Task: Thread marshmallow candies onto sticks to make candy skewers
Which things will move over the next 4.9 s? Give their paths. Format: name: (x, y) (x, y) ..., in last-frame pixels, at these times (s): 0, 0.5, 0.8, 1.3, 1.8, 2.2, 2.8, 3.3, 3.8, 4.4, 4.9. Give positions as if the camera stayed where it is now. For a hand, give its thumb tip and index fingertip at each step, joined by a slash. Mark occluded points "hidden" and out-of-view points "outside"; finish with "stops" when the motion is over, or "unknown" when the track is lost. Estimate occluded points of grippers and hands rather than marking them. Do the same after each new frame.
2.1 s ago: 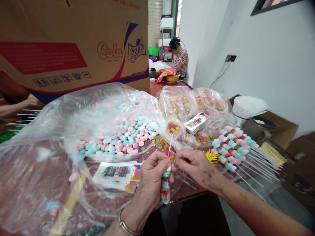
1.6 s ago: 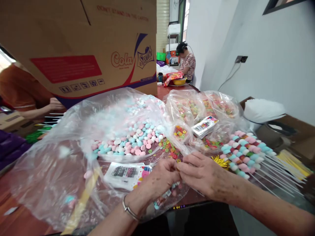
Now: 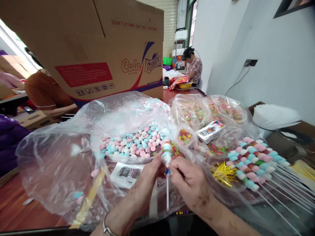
clear printed candy wrapper: (129, 174) (129, 174) (129, 174) (129, 174) (136, 179) (135, 180) (166, 178) (159, 173) (184, 173) (190, 173) (174, 168)
right hand: (172, 169)/(173, 180) (159, 200)/(156, 206) (175, 185)/(171, 188) (177, 193)/(173, 195) (174, 195)/(169, 197) (171, 193)/(167, 195) (173, 171)/(172, 174) (168, 164)/(171, 172) (179, 164)/(189, 177) (283, 164)/(282, 167) (262, 175)/(250, 165)

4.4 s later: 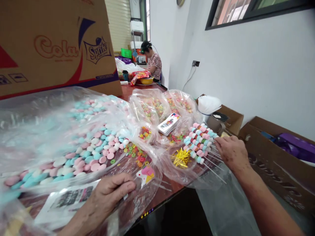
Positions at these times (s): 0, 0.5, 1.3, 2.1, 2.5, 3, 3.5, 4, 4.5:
pink-tipped marshmallow skewer: hidden (177, 151) (154, 165) (156, 166) (156, 164) (151, 170) (149, 177) (145, 183) (138, 187)
clear printed candy wrapper: (138, 182) (114, 185) (105, 188) (113, 187) (112, 187) (115, 187) (118, 192) (121, 195) (119, 198)
left hand: (135, 182)/(132, 194) (122, 186)/(123, 193) (117, 186)/(119, 197) (121, 182)/(115, 197) (120, 182)/(115, 199) (121, 183)/(118, 201) (124, 188)/(118, 204) (127, 192)/(122, 203) (138, 206)/(140, 205)
right hand: (216, 141)/(216, 143) (202, 156)/(195, 151) (183, 162)/(175, 160) (187, 162)/(176, 159) (185, 160)/(176, 158) (180, 164)/(173, 162) (176, 163)/(170, 165) (167, 168)/(169, 176) (160, 169)/(160, 172)

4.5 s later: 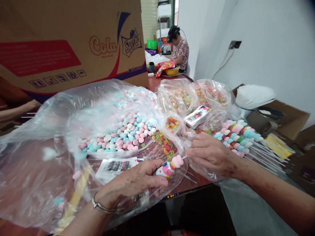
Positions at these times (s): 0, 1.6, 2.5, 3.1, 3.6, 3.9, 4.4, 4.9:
pink-tipped marshmallow skewer: (168, 168) (160, 176) (161, 177) (155, 198) (153, 206) (155, 202) (158, 197) (161, 193)
clear printed candy wrapper: (162, 172) (160, 175) (161, 176) (155, 198) (153, 206) (160, 191) (169, 171) (162, 188)
left hand: (169, 184)/(170, 183) (163, 154)/(163, 159) (165, 156)/(163, 163) (172, 174)/(176, 185) (176, 182)/(172, 194) (182, 182)/(179, 188) (174, 166)/(170, 178) (175, 165)/(171, 175)
right hand: (190, 157)/(188, 161) (165, 157)/(167, 162) (165, 160)/(165, 161) (172, 168)/(173, 175) (179, 186)/(167, 177) (178, 182)/(182, 185) (215, 148)/(213, 151) (213, 144)/(210, 146)

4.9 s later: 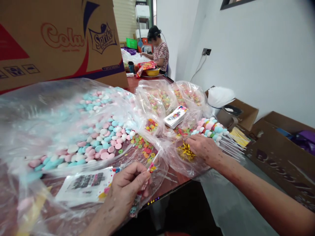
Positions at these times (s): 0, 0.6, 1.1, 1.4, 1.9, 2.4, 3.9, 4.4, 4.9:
pink-tipped marshmallow skewer: (136, 206) (148, 196) (141, 199) (138, 196) (142, 202) (138, 199) hidden outside hidden
clear printed candy wrapper: (137, 200) (148, 196) (141, 199) (138, 196) (142, 202) (138, 199) hidden outside hidden
gold twist tie: (186, 146) (164, 159) (153, 168) (151, 162) (153, 168) (148, 167) hidden hidden hidden
left hand: (151, 172)/(148, 182) (159, 168)/(156, 175) (151, 167)/(147, 171) (146, 165)/(142, 169) (152, 169)/(147, 170) (149, 165)/(145, 170) (108, 168)/(136, 187) outside/(11, 232) (58, 216)/(52, 211)
right hand: (191, 143)/(188, 145) (168, 161)/(163, 166) (156, 169)/(156, 178) (158, 163)/(156, 168) (159, 163)/(154, 168) (153, 177)/(148, 175) (141, 163)/(140, 169) (125, 204)/(123, 219) (130, 200)/(129, 211)

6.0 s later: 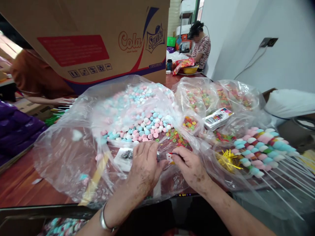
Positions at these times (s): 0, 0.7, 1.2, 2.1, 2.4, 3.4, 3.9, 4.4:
blue-tipped marshmallow skewer: hidden hidden hidden (226, 160) (213, 163) (217, 157) (211, 164) (205, 164)
clear printed candy wrapper: (160, 159) (178, 163) (189, 161) (183, 164) (179, 163) (179, 164) (179, 163) (180, 165)
left hand: (165, 158)/(163, 150) (178, 162)/(174, 170) (180, 162)/(182, 168) (176, 162)/(176, 170) (173, 163)/(171, 171) (174, 161)/(168, 172) (174, 159)/(167, 168) (175, 161)/(169, 171)
right hand: (173, 155)/(171, 159) (187, 155)/(197, 167) (260, 147)/(252, 144) (272, 175)/(260, 166) (259, 175)/(244, 168) (260, 168)/(247, 162) (255, 171)/(244, 166) (244, 166)/(234, 166)

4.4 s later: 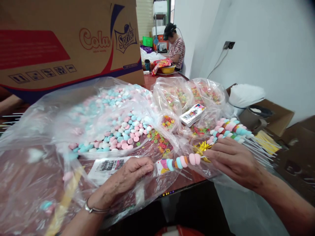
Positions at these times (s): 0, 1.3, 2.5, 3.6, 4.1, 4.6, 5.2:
blue-tipped marshmallow skewer: (181, 162) (177, 164) (174, 171) (170, 170) (174, 172) (174, 159) (164, 159)
clear printed candy wrapper: (156, 168) (155, 171) (153, 176) (153, 176) (156, 184) (147, 171) (139, 176)
left hand: (153, 165)/(148, 177) (153, 171)/(146, 180) (160, 180)/(158, 183) (165, 180)/(164, 175) (175, 190)/(172, 178) (162, 181)/(156, 158) (147, 153)/(149, 154)
right hand: (211, 158)/(205, 158) (207, 158)/(201, 160) (200, 163)/(197, 167) (194, 163)/(191, 168) (199, 160)/(204, 170) (199, 157)/(200, 164) (188, 162)/(185, 167)

